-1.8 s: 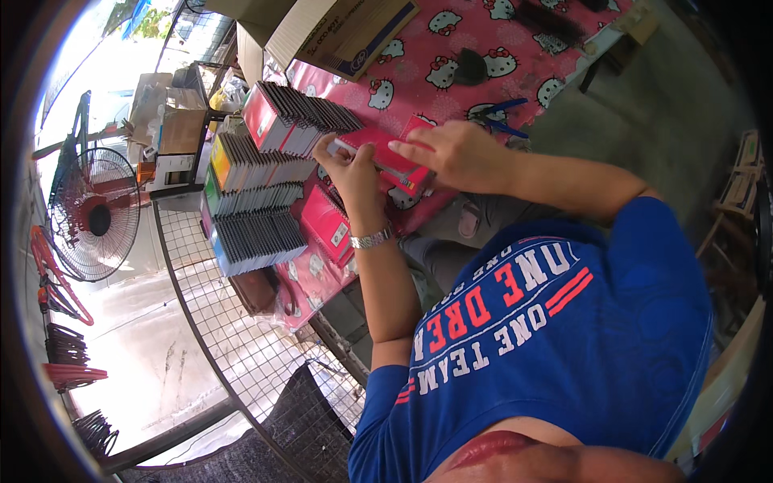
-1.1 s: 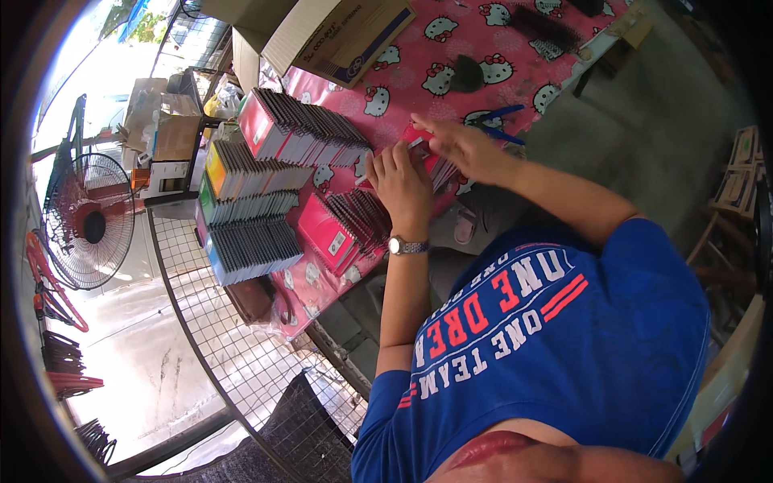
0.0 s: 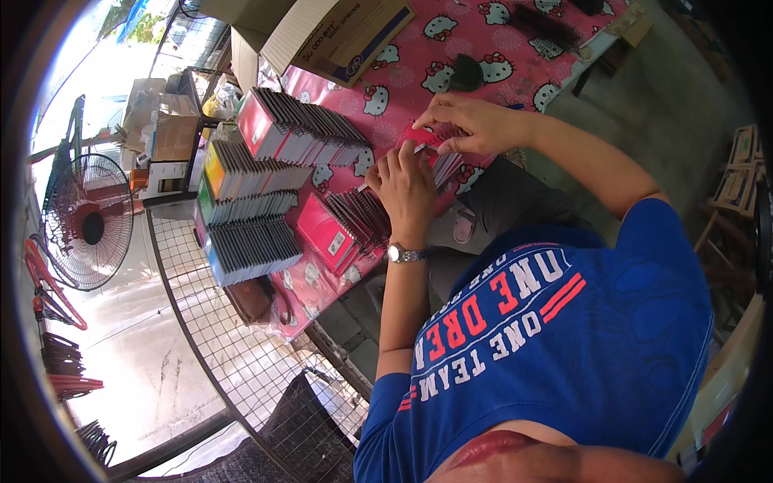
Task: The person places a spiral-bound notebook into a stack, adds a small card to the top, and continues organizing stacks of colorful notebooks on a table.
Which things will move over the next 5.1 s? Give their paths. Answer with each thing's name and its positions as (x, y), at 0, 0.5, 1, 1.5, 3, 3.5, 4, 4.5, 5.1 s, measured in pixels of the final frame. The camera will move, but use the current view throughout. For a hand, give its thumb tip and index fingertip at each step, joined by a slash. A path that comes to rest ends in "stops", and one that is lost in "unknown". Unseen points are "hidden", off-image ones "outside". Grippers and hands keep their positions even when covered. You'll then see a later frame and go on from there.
pink spiral notebook: (417, 152) (417, 158) (417, 153) (412, 161) (409, 168) (408, 154) (406, 151) (405, 144) (323, 232)
dark green pad: (466, 72) (466, 72) (466, 72) (466, 72) (392, 129) (466, 65) stops
blue-handled pliers: (512, 109) (512, 109) (512, 109) (512, 109) (512, 109) (486, 122) (421, 178) (392, 198) (487, 120)
left hand: (424, 155)/(410, 143) (424, 161)/(411, 147) (422, 155)/(408, 140) (422, 161)/(411, 152) (397, 170)/(383, 162) (384, 167)/(379, 164) (388, 164)/(378, 161) (384, 173)/(381, 167) (325, 252)/(311, 258)
right hand: (442, 141)/(426, 131) (436, 106)/(427, 91) (439, 142)/(422, 136) (443, 105)/(435, 88) (410, 143)/(388, 147) (485, 119)/(481, 85) (441, 176)/(425, 140) (419, 188)/(400, 161) (496, 130)/(488, 103)

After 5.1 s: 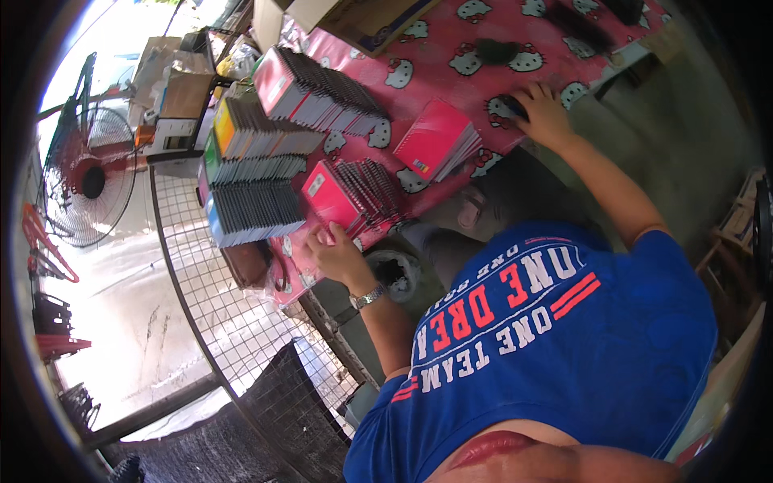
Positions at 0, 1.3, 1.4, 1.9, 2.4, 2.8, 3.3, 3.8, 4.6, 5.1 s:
pink spiral notebook: (431, 139) (433, 135) (430, 132) (451, 130) (455, 126) (469, 120) (466, 120) (468, 120) (467, 126) (472, 128)
blue-handled pliers: (512, 107) (553, 99) stops
black spiral coil: hidden hidden hidden hidden hidden hidden (442, 105) (450, 108) (457, 110) (454, 116)
left hand: (330, 223)/(315, 227) (413, 105)/(413, 109) (402, 107)/(400, 110) (431, 148)/(395, 143) (456, 155)/(458, 134) (423, 125)/(422, 114) (433, 116)/(420, 114) (451, 113)/(434, 113) stops
right hand: (517, 120)/(512, 92) (472, 126)/(465, 114) (471, 128)/(468, 110) (441, 105)/(446, 95) (539, 25)/(544, 22) (541, 17)/(541, 10) (452, 104)/(439, 96) (462, 107)/(451, 103) (469, 115)/(450, 108) (466, 116)/(446, 112)

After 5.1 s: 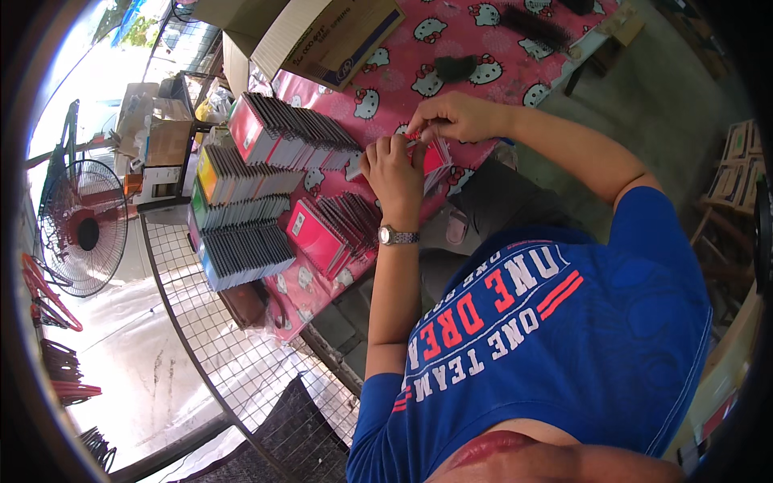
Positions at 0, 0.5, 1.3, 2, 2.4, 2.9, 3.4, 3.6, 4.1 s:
pink spiral notebook: (423, 157) (423, 159) (399, 157) (419, 157) (415, 160) (406, 154) (404, 159) (402, 160) (414, 162)
dark green pad: (455, 68) (455, 68) (455, 68) (455, 68) (455, 68) (455, 68) (448, 71) (399, 95) (427, 131)
black spiral coil: (420, 140) (420, 143) (422, 165) (417, 147) (418, 151) (423, 153) hidden hidden hidden
left hand: (421, 141)/(405, 142) (425, 147)/(405, 146) (430, 161)/(408, 146) (422, 150)/(405, 147) (419, 153)/(403, 147) (420, 160)/(410, 148) (402, 168)/(393, 158) (409, 167)/(392, 159) (424, 160)/(404, 151)
right hand: (432, 138)/(413, 137) (431, 133)/(416, 137) (439, 161)/(425, 159) (429, 144)/(413, 141) (431, 146)/(415, 144) (426, 152)/(407, 132) (438, 74)/(451, 53) (419, 101)/(401, 91) (445, 137)/(415, 140)

